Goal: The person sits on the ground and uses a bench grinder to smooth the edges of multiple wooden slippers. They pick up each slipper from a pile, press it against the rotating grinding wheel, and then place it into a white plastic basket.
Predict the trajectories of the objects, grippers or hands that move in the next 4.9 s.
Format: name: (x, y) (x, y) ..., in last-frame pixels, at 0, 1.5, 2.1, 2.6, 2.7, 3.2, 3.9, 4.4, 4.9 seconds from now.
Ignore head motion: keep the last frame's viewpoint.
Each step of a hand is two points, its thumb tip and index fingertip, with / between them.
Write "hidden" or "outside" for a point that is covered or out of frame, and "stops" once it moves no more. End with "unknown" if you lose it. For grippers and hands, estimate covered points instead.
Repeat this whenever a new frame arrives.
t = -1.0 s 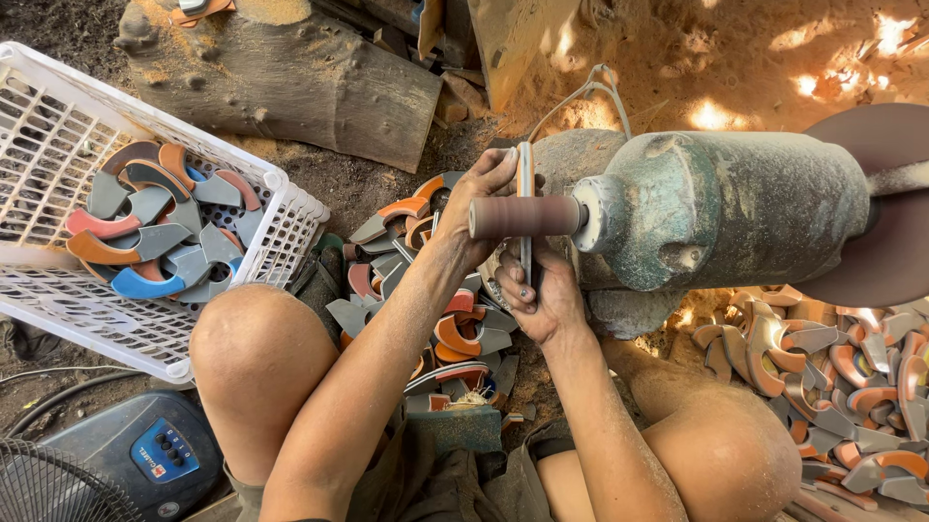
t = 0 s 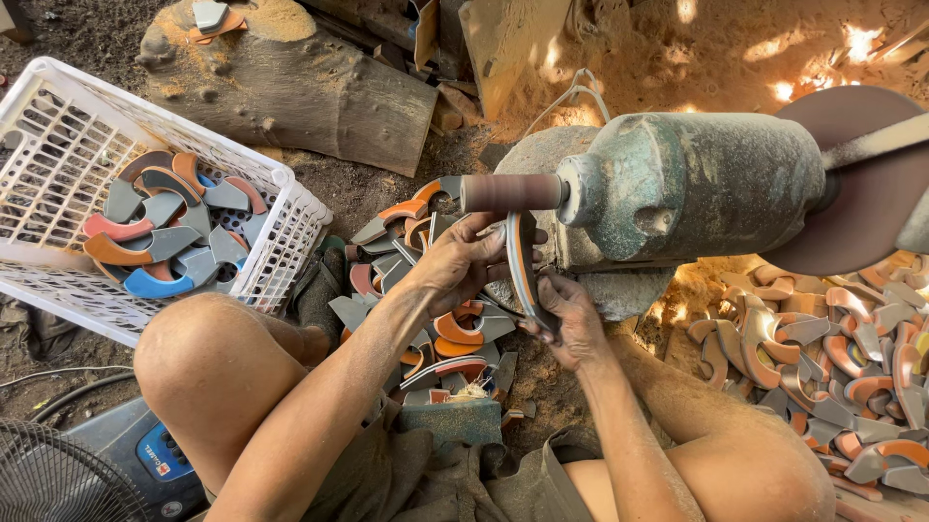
curved grey and orange slipper piece: (523, 271) (525, 246) (519, 188) (524, 246) (522, 259) (532, 286) (519, 276) (517, 271) (515, 262)
left hand: (503, 232)/(521, 215) (504, 181)/(524, 182) (507, 133)/(514, 122) (507, 194)/(520, 177) (503, 210)/(520, 195) (514, 263)/(523, 235) (501, 220)/(521, 218) (505, 216)/(508, 221) (503, 197)/(511, 203)
right hand: (548, 283)/(526, 280) (552, 243)/(537, 255) (531, 208)/(524, 216) (549, 243)/(532, 257) (547, 256)/(532, 272) (568, 299)/(530, 281) (528, 241)/(511, 264) (530, 217)/(508, 248) (525, 208)/(505, 233)

